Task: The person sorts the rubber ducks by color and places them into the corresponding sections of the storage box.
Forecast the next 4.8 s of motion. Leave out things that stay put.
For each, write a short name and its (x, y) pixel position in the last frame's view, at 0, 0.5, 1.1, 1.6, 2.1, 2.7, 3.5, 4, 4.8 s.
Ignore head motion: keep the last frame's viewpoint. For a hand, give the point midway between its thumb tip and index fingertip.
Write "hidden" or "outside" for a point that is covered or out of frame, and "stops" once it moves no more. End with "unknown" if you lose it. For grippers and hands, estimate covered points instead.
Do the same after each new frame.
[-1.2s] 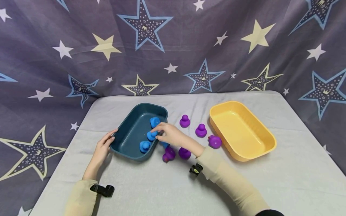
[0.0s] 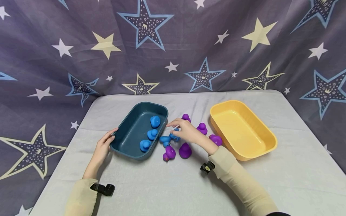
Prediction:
blue rubber duck: (175, 136) (175, 136) (175, 136) (175, 136) (175, 135) (175, 135) (174, 133) (173, 130) (171, 124)
right hand: (165, 129) (169, 128) (170, 130) (170, 132) (170, 133) (170, 134) (170, 132) (169, 130) (166, 124)

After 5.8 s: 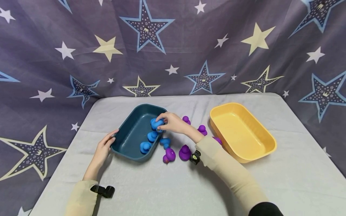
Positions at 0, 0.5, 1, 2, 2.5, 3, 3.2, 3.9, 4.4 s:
blue rubber duck: (159, 125) (153, 123) (150, 122) (146, 122) (145, 126) stops
right hand: (154, 125) (149, 123) (146, 121) (142, 121) (142, 120) (144, 120) (146, 121) (156, 125) (162, 129)

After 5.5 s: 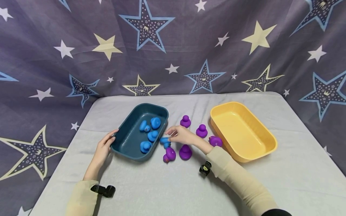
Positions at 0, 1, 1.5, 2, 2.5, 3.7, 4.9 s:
blue rubber duck: (165, 142) (165, 142) (165, 142) (165, 142) (166, 142) (170, 137) (163, 135)

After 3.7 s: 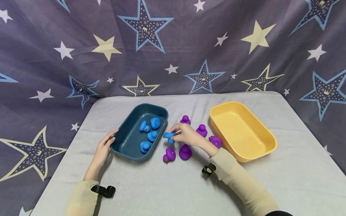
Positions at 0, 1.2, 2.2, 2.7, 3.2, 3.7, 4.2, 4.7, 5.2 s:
blue rubber duck: (170, 137) (163, 135) (151, 133) (145, 134) (141, 134) (137, 134) (137, 134) (136, 139) (136, 139)
right hand: (167, 135) (160, 133) (148, 132) (143, 133) (139, 132) (134, 132) stops

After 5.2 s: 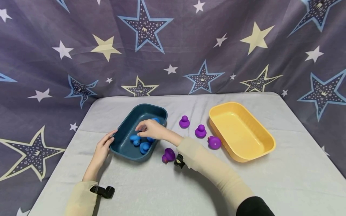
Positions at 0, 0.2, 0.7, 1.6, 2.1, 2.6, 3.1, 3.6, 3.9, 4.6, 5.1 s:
left hand: (112, 133) (112, 133) (112, 133) (112, 129) (126, 128) (148, 135) (160, 141) (167, 148) (169, 151) stops
right hand: (134, 133) (136, 133) (143, 133) (170, 130) (193, 124) (216, 121) (234, 120) (249, 120) (254, 121) (256, 125) (257, 126)

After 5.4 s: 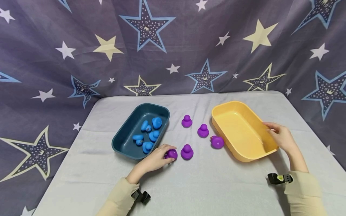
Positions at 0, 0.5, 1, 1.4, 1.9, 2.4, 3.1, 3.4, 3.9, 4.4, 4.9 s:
purple rubber duck: (171, 155) (171, 155) (173, 154) (177, 152) (185, 147) (197, 143) (212, 136) (218, 134) (222, 127) (224, 122) (224, 118)
left hand: (172, 153) (172, 154) (173, 154) (177, 151) (185, 147) (198, 143) (212, 137) (217, 133) (222, 127) (224, 121) (224, 119)

